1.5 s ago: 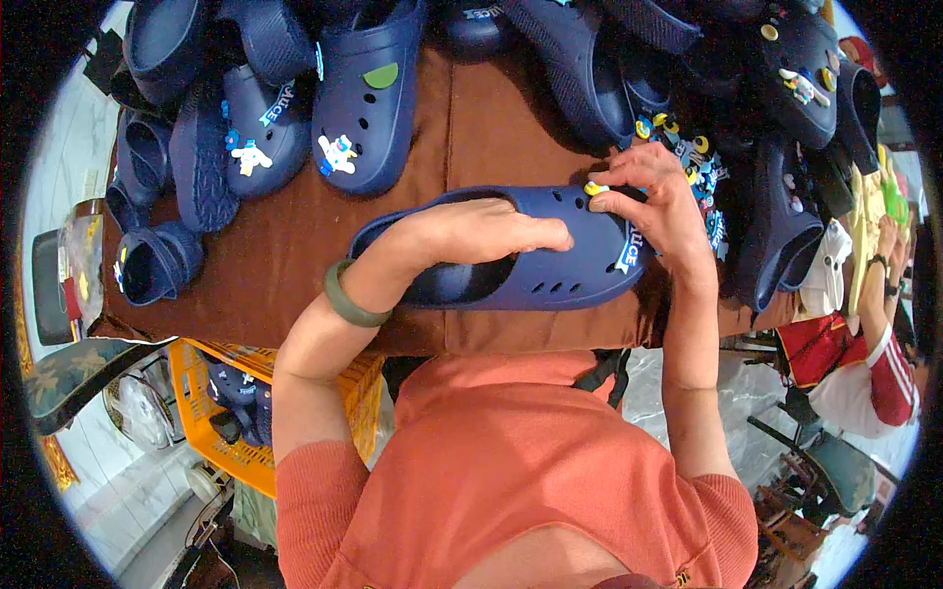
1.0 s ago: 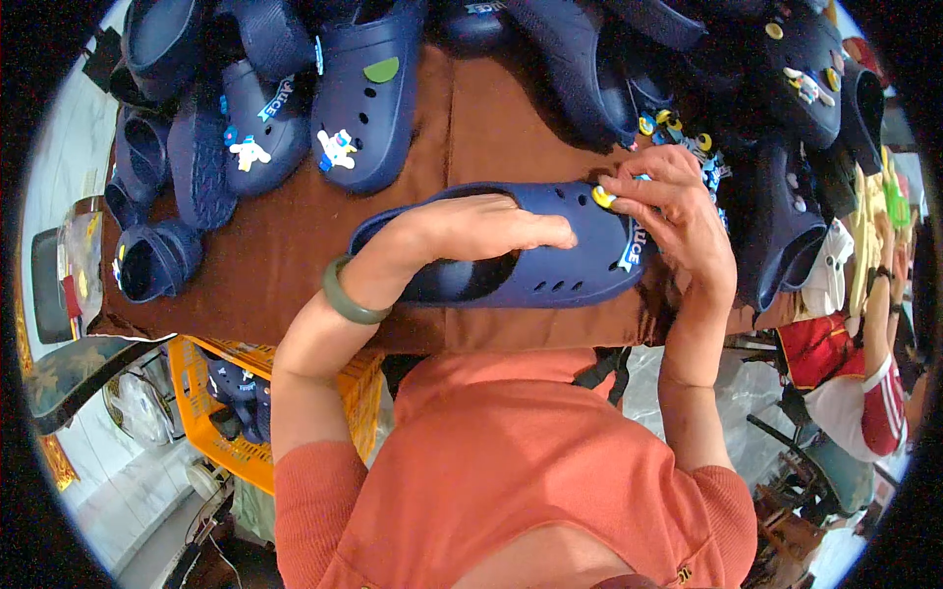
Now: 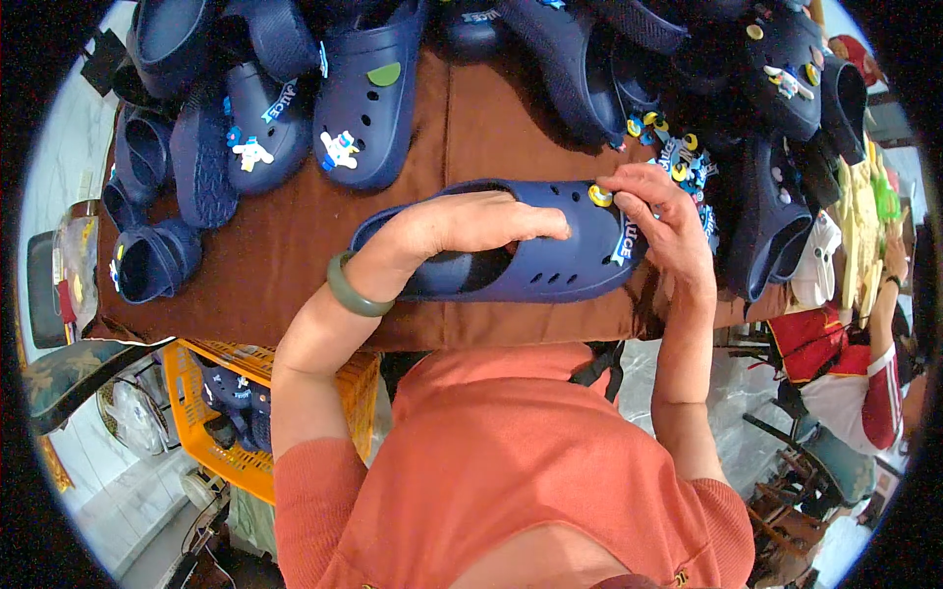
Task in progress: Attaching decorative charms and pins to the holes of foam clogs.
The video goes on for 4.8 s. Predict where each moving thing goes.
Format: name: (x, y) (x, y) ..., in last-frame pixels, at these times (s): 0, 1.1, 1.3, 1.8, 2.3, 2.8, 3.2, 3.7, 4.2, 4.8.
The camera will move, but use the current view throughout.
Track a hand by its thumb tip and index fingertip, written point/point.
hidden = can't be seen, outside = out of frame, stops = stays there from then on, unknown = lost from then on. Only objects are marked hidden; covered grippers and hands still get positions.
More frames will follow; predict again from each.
navy clog with Alice banner: (516, 243) (510, 242) (520, 240) (518, 242) (513, 242) (498, 247) (499, 247) (511, 243) (520, 239) (504, 222)
round yellow charm: (600, 194) (600, 202) (599, 202) (596, 203) (604, 204) (604, 203) (604, 203) (604, 203) (600, 201) (592, 168)
blue flower charm: hidden hidden (653, 240) (653, 238) (626, 204) (550, 187) (541, 192) (552, 185) (546, 184) (537, 159)
blue flower charm: hidden hidden (658, 197) (658, 197) (658, 197) (658, 197) (658, 197) (658, 197) (658, 196) (617, 222)
left hand: (534, 230)/(553, 240) (538, 237)/(539, 245) (530, 243)/(541, 243) (510, 246)/(533, 246) (541, 285)/(558, 258) (552, 276)/(536, 270) (548, 286)/(545, 273) (542, 273)/(551, 265) (549, 252)/(551, 238) (559, 191)/(512, 231)
right hand: (614, 198)/(604, 182) (623, 218)/(621, 189) (720, 204)/(721, 195) (652, 248)/(661, 231) (629, 223)/(632, 199) (583, 205)/(568, 189) (574, 234)/(546, 181) (658, 167)/(649, 152) (656, 207)/(664, 185) (624, 235)/(632, 217)

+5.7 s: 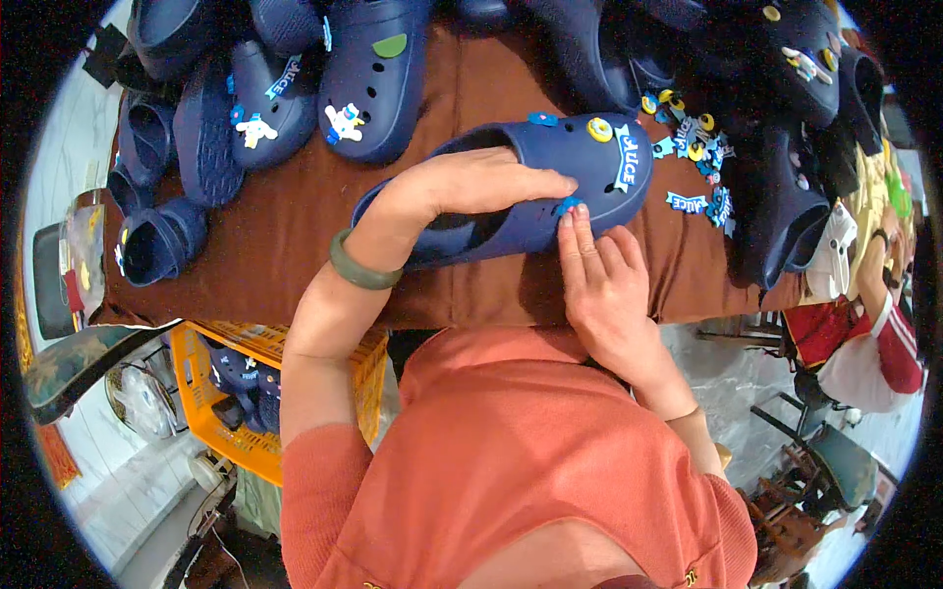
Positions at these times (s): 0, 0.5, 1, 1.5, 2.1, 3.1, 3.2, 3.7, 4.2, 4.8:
navy clog with Alice banner: (513, 191) (530, 185) (533, 179) (523, 187) (509, 194) (505, 194) (507, 192) (506, 200) (517, 166) (515, 161)
blue flower charm: (544, 119) (536, 125) (531, 125) (538, 123) (544, 123) (545, 126) (546, 126) (546, 125) (553, 100) (551, 100)
blue flower charm: (569, 206) (577, 220) (572, 218) (578, 219) (581, 213) (581, 220) (582, 218) (580, 219) (582, 178) (583, 177)
pink and blue teacup charm: (634, 122) (634, 122) (634, 120) (666, 119) (554, 217) (549, 224) (548, 223) (547, 220) (558, 178) (558, 177)
navy clog with heel strap: (162, 241) (162, 241) (162, 241) (162, 241) (162, 241) (162, 241) (162, 241) (162, 241) (162, 241) (145, 258)
left hand: (566, 194)/(562, 192) (550, 210)/(554, 202) (535, 209)/(540, 200) (564, 177)/(559, 179) (563, 164)/(534, 197) (571, 186)/(564, 180) (572, 187)/(555, 186) (590, 187)/(548, 183) (349, 134)/(374, 144) (202, 217)/(178, 234)
right hand: (579, 268)/(573, 215) (662, 227)/(664, 214) (652, 141)/(647, 121) (673, 132)/(673, 119) (563, 234)/(563, 220) (634, 141)/(637, 126) (629, 104)/(633, 94) (617, 99)/(613, 91) (624, 89)/(620, 78) (630, 152)/(632, 113)

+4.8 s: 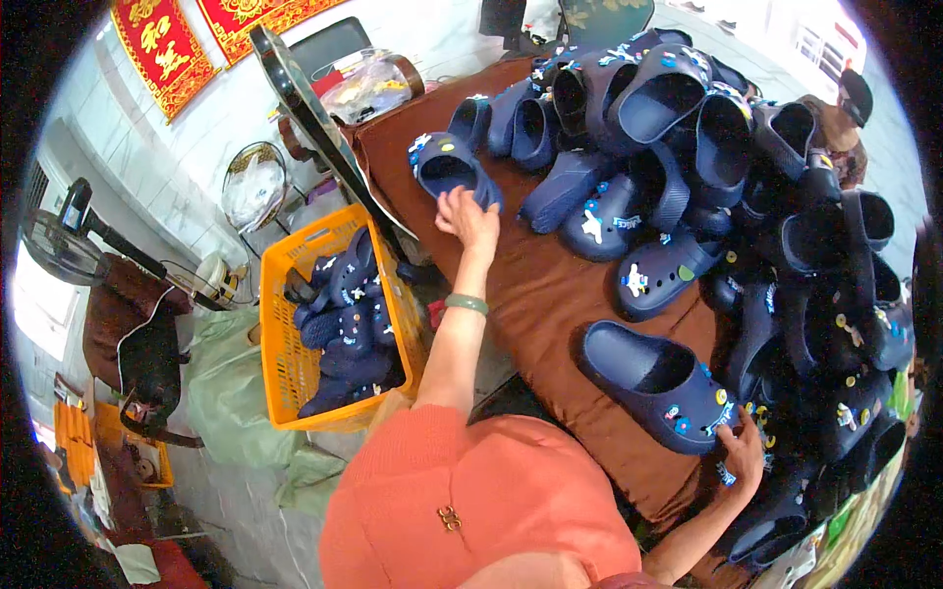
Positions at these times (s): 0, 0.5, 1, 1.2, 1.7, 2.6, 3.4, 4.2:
navy clog with Alice banner: (660, 384) (643, 378) (645, 380) (680, 343) (697, 266) (475, 153) (466, 145) (466, 145)
round yellow charm: (722, 396) (706, 391) (716, 388) (740, 382) (753, 327) (513, 153) hidden (520, 156)
blue flower charm: (706, 370) (688, 362) (713, 332) (724, 317) (755, 272) hidden hidden hidden
blue flower charm: (682, 424) (663, 418) (672, 415) (712, 400) (690, 310) (477, 142) stops
pink and blue teacup charm: (672, 412) (652, 404) (661, 397) (712, 377) (685, 278) (471, 130) stops
navy clog with rabbit charm: (659, 99) (659, 99) (659, 99) (659, 99) (659, 99) (659, 99) (668, 104) (691, 346)
left hand: (494, 208)/(473, 193) (542, 241)/(517, 209) (597, 304)/(565, 341) (603, 282)/(610, 273) (686, 320)/(674, 252) (468, 150)/(439, 126) (625, 117)/(596, 104) (596, 278)/(600, 274)
right hand: (718, 428)/(736, 411) (702, 418)/(726, 390) (712, 403)/(717, 384) (743, 397)/(740, 378) (719, 392)/(725, 370) (657, 408)/(665, 389) (652, 410)/(657, 402) (763, 411)/(744, 370)

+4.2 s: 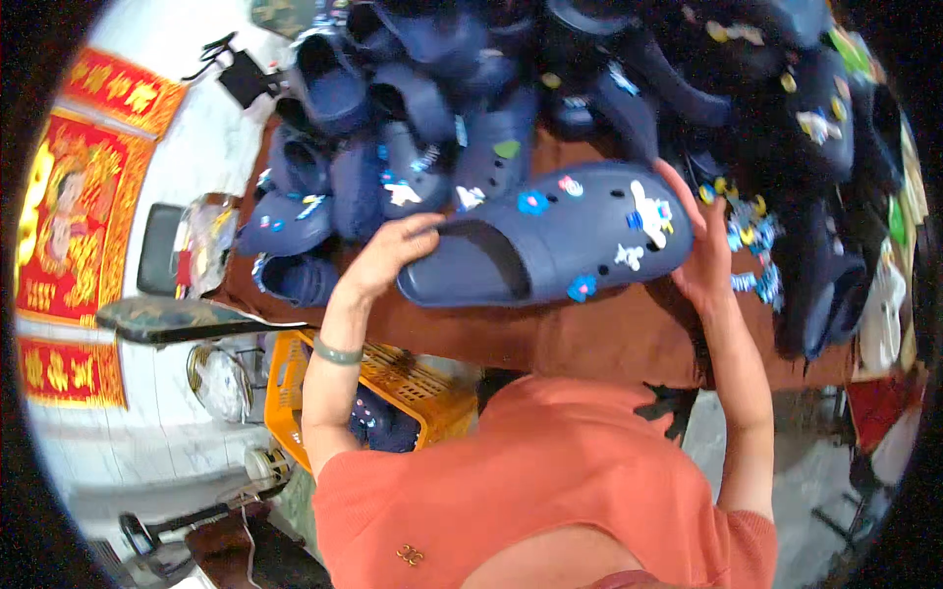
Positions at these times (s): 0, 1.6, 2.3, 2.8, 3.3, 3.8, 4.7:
navy clog with rabbit charm: (545, 236) (588, 276) (582, 277) (577, 276) (580, 277) (580, 288) (597, 329)
white rabbit charm: (650, 214) (680, 217) (709, 236) stops
small white charm: (629, 256) (647, 281) (645, 274) (645, 238) hidden hidden hidden
blue flower charm: (582, 287) (613, 305) (614, 300) (616, 304) (618, 295) (664, 223) hidden
blue flower charm: (532, 202) (575, 235) (575, 233) (575, 234) (576, 231) (579, 250) (602, 283)
pink and blue teacup charm: (570, 186) (599, 227) (597, 224) (598, 226) (596, 225) (605, 242) hidden
left hand: (435, 239)/(444, 224) (587, 267)/(603, 223) (590, 261)/(601, 219) (588, 264)/(602, 221) (592, 262)/(605, 208) (559, 271)/(586, 204) (574, 298)/(610, 232)
right hand: (715, 200)/(658, 175) (687, 202)/(679, 201) (641, 292)/(623, 244) (644, 240)/(636, 226) (600, 312)/(624, 283) (673, 205)/(658, 212) (621, 276)/(627, 269)

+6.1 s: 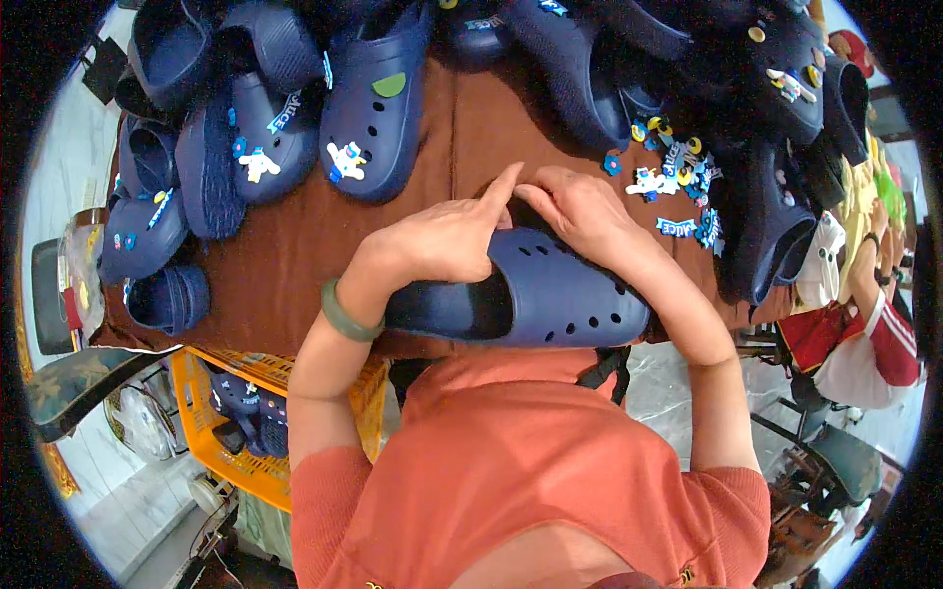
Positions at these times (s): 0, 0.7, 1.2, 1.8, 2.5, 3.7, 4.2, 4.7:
navy clog with rabbit charm: (516, 292) (499, 272) stops
white rabbit charm: (651, 183) (644, 186) (657, 177) (606, 241) (600, 240) (603, 232) (609, 249) (609, 249)
blue flower charm: hidden (548, 192) (548, 192) (548, 192) (548, 192) (600, 253) (600, 291) (589, 288)
left hand: (474, 255)/(519, 163) (466, 250)/(483, 169) (429, 331)/(419, 318) (536, 290)/(552, 282) (534, 307)/(546, 287) (519, 316)/(541, 289) stops
right hand: (524, 192)/(530, 191) (646, 187)/(631, 166) (661, 188)/(657, 170) (626, 269)/(615, 235) (619, 265)/(611, 242) (617, 269)/(608, 240) (606, 306)/(607, 275) (588, 302)/(594, 281)

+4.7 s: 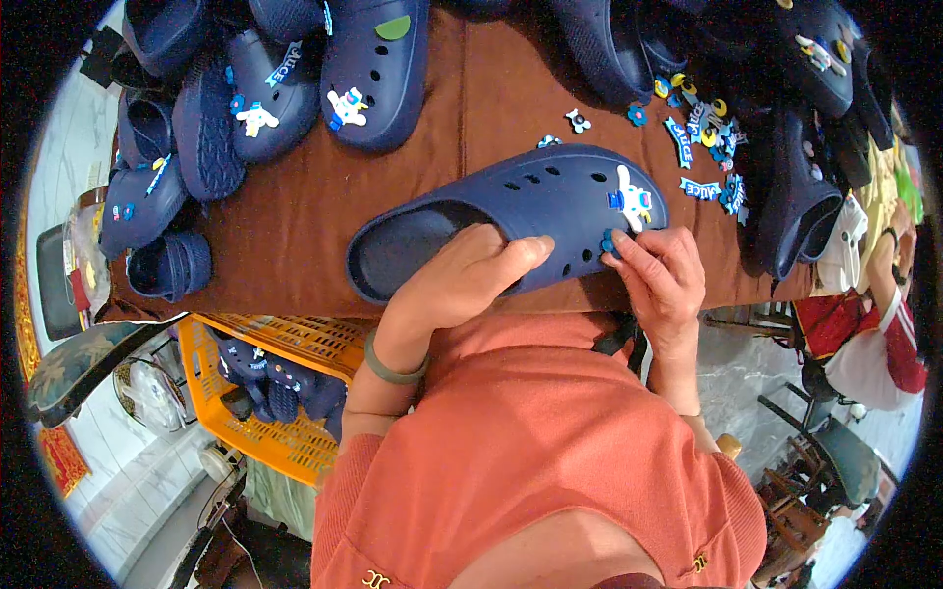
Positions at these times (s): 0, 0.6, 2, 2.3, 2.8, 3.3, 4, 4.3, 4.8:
white rabbit charm: (632, 200) (629, 198) (627, 191) (631, 192) (630, 192) (644, 235) stops
small white charm: (578, 121) (578, 121) (570, 276) (572, 263) (564, 257) (575, 295) stops
blue flower charm: (610, 243) (607, 236) hidden hidden (610, 226) (615, 274) (615, 267) stops
blue flower charm: (637, 113) (637, 113) (637, 113) (637, 113) (637, 113) (633, 115) (574, 187) stops
left hand: (527, 276)/(556, 246) (541, 251)/(545, 235) (551, 254)/(545, 245) (559, 289)/(550, 256) (571, 266)/(541, 260) (576, 307)/(560, 284) (575, 302)/(524, 297) (579, 304)/(528, 293) (576, 307)/(543, 290)
right hand: (606, 260)/(615, 236) (618, 285)/(609, 233) (579, 279)/(580, 267) (579, 269)/(585, 257) (596, 266)/(596, 253) (639, 124)/(648, 118) (597, 201)/(587, 179) (598, 214)/(581, 190) (558, 147)/(547, 124)

